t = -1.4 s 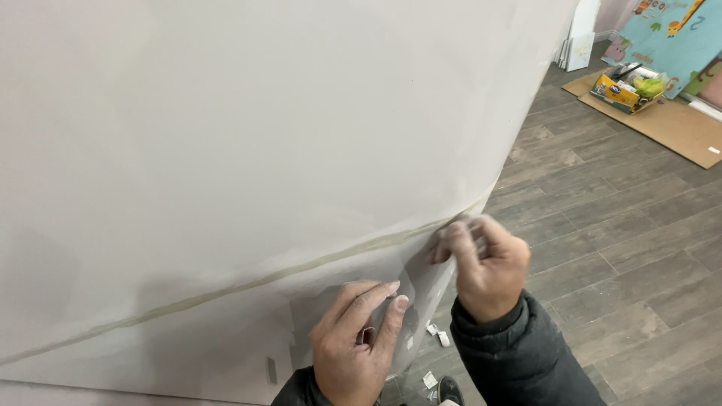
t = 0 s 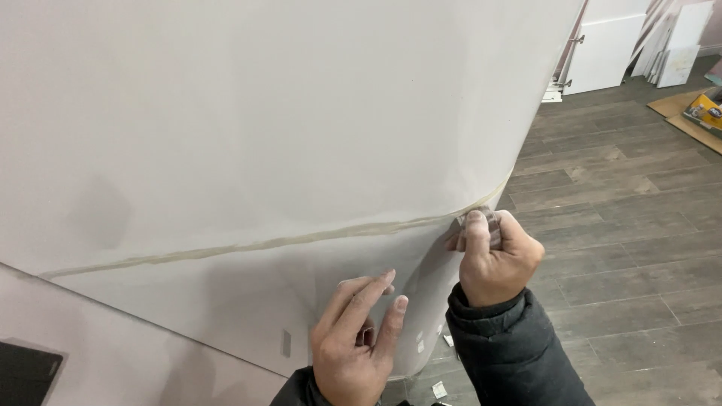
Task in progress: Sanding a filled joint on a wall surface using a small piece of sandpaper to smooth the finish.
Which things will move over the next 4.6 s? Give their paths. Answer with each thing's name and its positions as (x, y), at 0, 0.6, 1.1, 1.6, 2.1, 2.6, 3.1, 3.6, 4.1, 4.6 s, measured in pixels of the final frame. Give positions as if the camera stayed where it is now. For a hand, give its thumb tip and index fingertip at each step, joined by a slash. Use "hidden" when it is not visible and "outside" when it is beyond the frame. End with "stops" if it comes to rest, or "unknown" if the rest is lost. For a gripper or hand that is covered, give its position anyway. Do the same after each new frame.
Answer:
small folded piece of sandpaper: (481, 226) (462, 234) (477, 226) (451, 236) (453, 236) (469, 230) (473, 228) (468, 224) (451, 234) (434, 240)
left hand: (399, 299)/(394, 280) (403, 303)/(397, 281) (407, 305)/(402, 287) (408, 303)/(403, 283) (414, 300)/(407, 278) (420, 294)/(408, 261) (422, 297)/(411, 266) (422, 301)/(410, 271) (417, 300)/(406, 271) (404, 292)/(395, 265)
right hand: (478, 207)/(468, 249) (457, 221)/(441, 238) (475, 212)/(458, 242) (445, 226)/(429, 240) (448, 226)/(437, 250) (469, 221)/(447, 236) (474, 214)/(459, 250) (468, 211)/(451, 231) (445, 221)/(433, 231) (432, 231)/(428, 259)

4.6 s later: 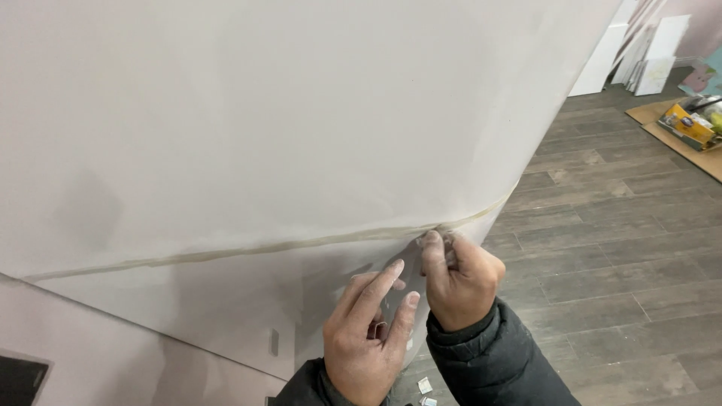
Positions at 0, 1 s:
small folded piece of sandpaper: (440, 242) (466, 243)
left hand: (411, 295)/(403, 267) (388, 295)/(384, 268)
right hand: (438, 233)/(432, 261) (467, 231)/(442, 253)

